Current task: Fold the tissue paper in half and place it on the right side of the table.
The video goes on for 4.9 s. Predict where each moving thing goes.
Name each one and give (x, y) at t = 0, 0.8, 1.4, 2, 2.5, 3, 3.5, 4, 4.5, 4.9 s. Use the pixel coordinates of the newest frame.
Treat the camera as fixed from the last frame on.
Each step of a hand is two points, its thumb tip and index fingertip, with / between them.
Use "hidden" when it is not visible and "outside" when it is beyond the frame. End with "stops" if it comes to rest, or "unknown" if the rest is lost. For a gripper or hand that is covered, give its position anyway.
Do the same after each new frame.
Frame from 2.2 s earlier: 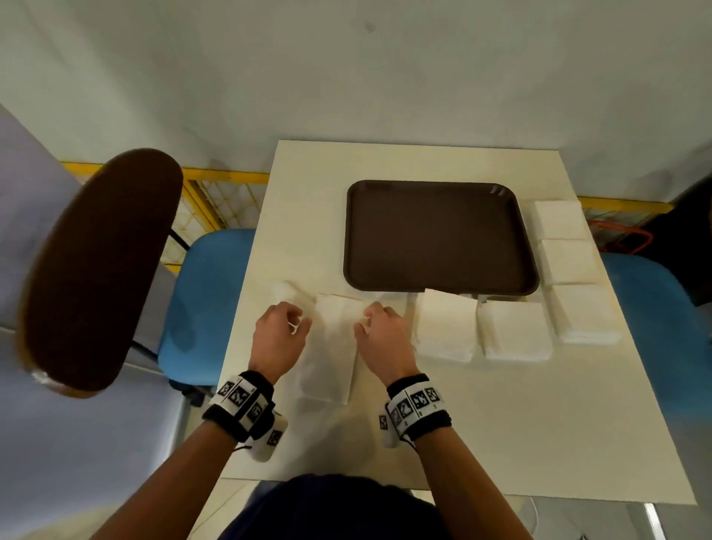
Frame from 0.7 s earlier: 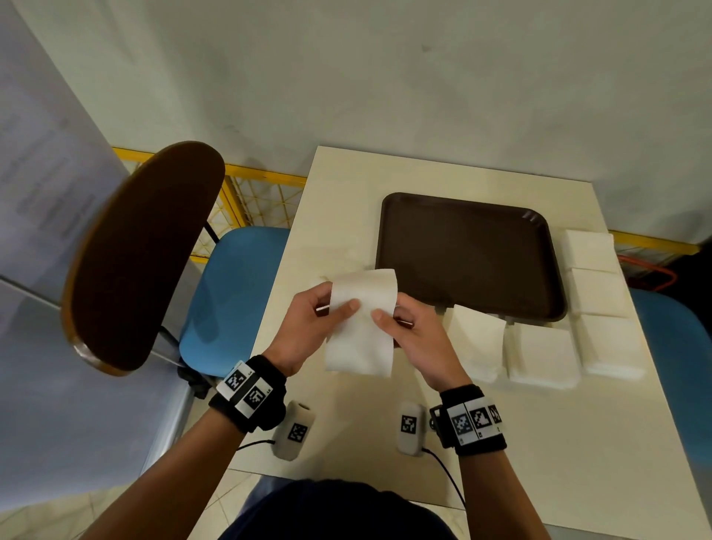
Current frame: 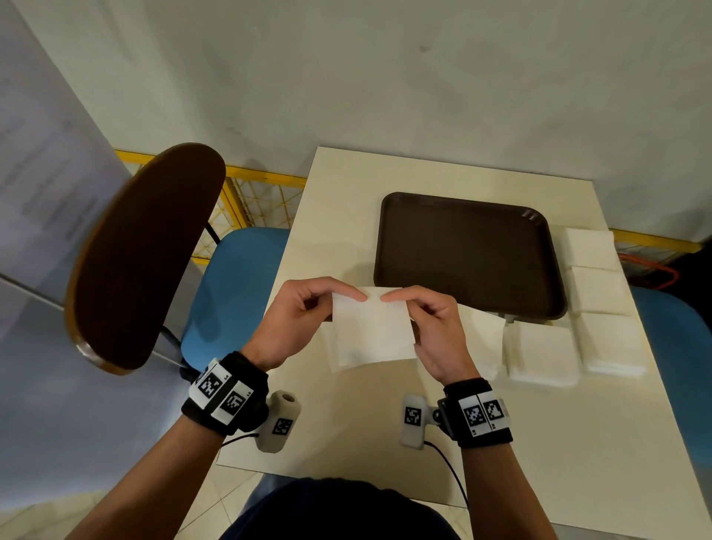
white tissue sheet: (373, 326) (375, 324) (382, 324) (422, 308) (474, 329) (472, 334) hidden hidden hidden hidden
white tissue sheet: (330, 347) (330, 347) (330, 347) (330, 347) (330, 347) (330, 347) (330, 347) (347, 321) (343, 296) (351, 280)
left hand: (332, 297)/(357, 298) (375, 308)/(370, 304) (374, 291)/(378, 291) (405, 275)/(405, 276) (462, 327)/(464, 310) (458, 336)/(461, 315) (352, 299)/(351, 293) (333, 300)/(322, 306) (327, 284)/(319, 283) (344, 296)/(344, 286)
right hand: (403, 302)/(385, 301) (393, 288)/(408, 289) (392, 294)/(393, 299) (446, 305)/(454, 305) (498, 332)/(498, 324) (497, 345)/(498, 334) (407, 316)/(406, 306) (356, 332)/(353, 317) (354, 301)/(350, 308) (363, 293)/(363, 295)

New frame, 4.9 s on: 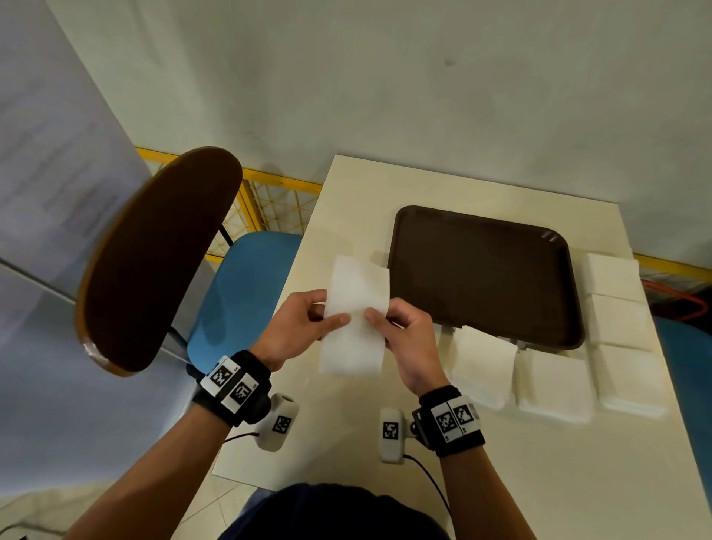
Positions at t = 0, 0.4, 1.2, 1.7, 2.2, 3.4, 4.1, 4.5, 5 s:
white tissue sheet: (355, 316) (361, 314) (390, 329) (398, 336) (399, 343) (400, 335) (493, 364) (564, 373) (578, 369)
left hand: (350, 315)/(351, 303) (344, 307)/(349, 308) (345, 300)/(368, 298) (373, 306)/(370, 308) (379, 316)/(377, 290) (363, 277)/(364, 289) (451, 331)/(442, 311) (477, 354)/(483, 347) (471, 355)/(478, 342)
right hand: (371, 312)/(370, 314) (387, 317)/(383, 310) (413, 309)/(403, 311) (406, 309)/(415, 315) (383, 309)/(391, 319) (396, 300)/(422, 293) (465, 377)/(475, 366) (514, 378)/(521, 365) (514, 374)/(517, 362)

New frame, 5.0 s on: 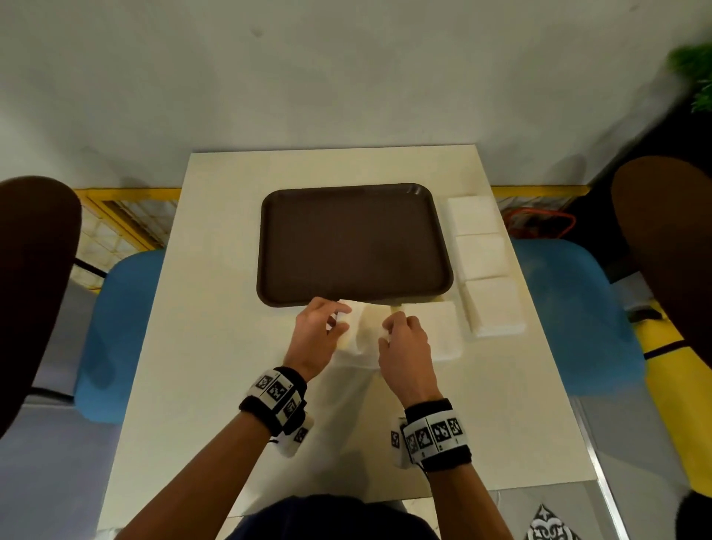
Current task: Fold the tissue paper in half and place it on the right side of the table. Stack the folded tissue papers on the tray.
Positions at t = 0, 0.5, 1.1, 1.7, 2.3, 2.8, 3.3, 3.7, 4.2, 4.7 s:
stack of folded white tissues: (360, 340) (362, 328) (351, 325) (331, 282) (309, 229) (309, 221) (305, 222) stops
left hand: (344, 326)/(349, 311) (344, 322)/(338, 306) (358, 336)/(342, 328) (311, 259)/(300, 245) (293, 222)/(300, 210) (299, 226)/(279, 200) (287, 235)/(289, 222) (292, 237)/(287, 224) (331, 256)/(319, 236) (412, 324)/(386, 319)
right hand: (384, 333)/(387, 320) (372, 331)/(384, 316) (353, 340)/(369, 323) (346, 291)/(364, 265) (324, 231)/(328, 202) (323, 228)/(345, 206) (325, 231)/(326, 223) (328, 234)/(342, 214) (412, 265)/(416, 250) (442, 324)/(457, 316)

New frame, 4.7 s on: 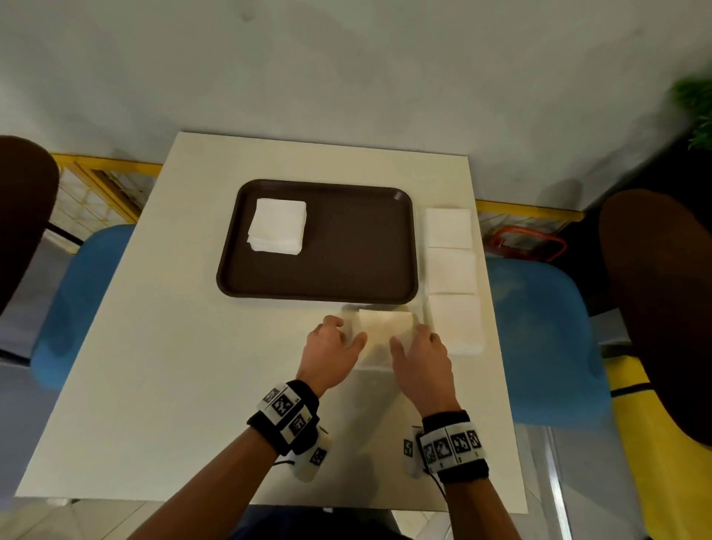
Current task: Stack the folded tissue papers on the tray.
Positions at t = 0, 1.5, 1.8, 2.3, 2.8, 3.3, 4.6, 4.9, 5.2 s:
stack of folded white tissues: (384, 336) (291, 241) (275, 210) (270, 192) (279, 211) (277, 213) stops
left hand: (364, 332)/(342, 323) (274, 287)/(281, 217) (262, 186)/(252, 174) (268, 181)/(272, 176) (261, 196)/(257, 190) (263, 199)/(256, 189) (312, 209)/(315, 200) (393, 278)/(388, 273) (434, 317)/(416, 314)
right hand: (394, 335)/(414, 329) (280, 245)/(301, 227) (285, 219)/(294, 199) (280, 191)/(302, 182) (295, 208)/(309, 202) (303, 212)/(309, 205) (370, 216)/(380, 209) (460, 270)/(466, 267) (475, 310)/(493, 314)

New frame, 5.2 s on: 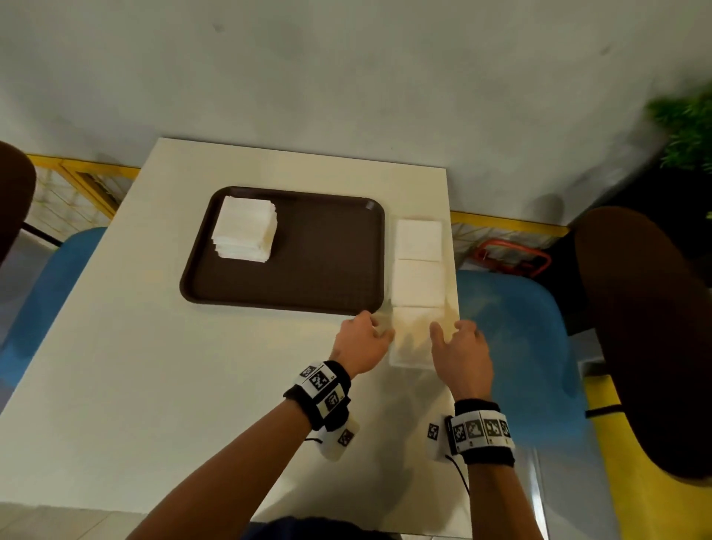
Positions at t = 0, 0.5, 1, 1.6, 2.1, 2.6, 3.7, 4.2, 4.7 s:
stack of folded white tissues: (416, 336) (410, 336) (383, 325) (268, 240) (240, 210) (246, 216) stops
left hand: (393, 330)/(377, 326) (403, 347)/(388, 341) (373, 320)/(358, 310) (244, 225)/(248, 223) (217, 201)/(215, 199) (221, 198)/(215, 202) (225, 196)/(217, 181) (373, 273)/(374, 269) (403, 294)/(401, 288)
right hand: (435, 325)/(456, 328) (403, 345)/(427, 351) (396, 329)/(402, 319) (293, 237)/(296, 231) (266, 212)/(273, 206) (269, 210)/(281, 210) (298, 211)/(303, 208) (435, 265)/(438, 268) (417, 286)/(447, 289)

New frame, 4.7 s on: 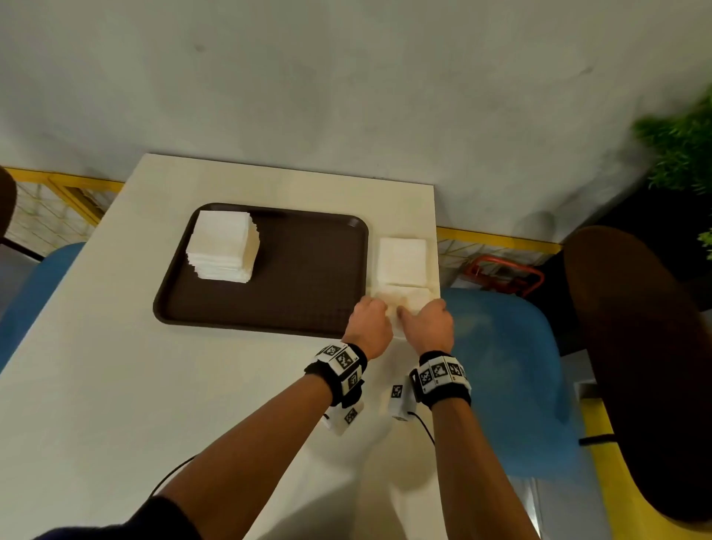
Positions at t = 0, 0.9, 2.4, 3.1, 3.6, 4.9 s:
stack of folded white tissues: (403, 307) (344, 277) (284, 264) stops
stack of folded white tissues: (402, 261) (402, 261) (402, 261) (406, 256) (414, 245) (291, 237)
left hand: (383, 315)/(382, 309) (325, 270)/(316, 256) (318, 246)/(319, 233) (398, 267)/(377, 256) (407, 247)/(404, 254) (221, 227)/(211, 206)
right hand: (399, 307)/(431, 310) (352, 280)/(360, 271) (385, 247)/(390, 248) (406, 262)/(430, 274) (411, 253)/(413, 243) (308, 244)/(326, 219)

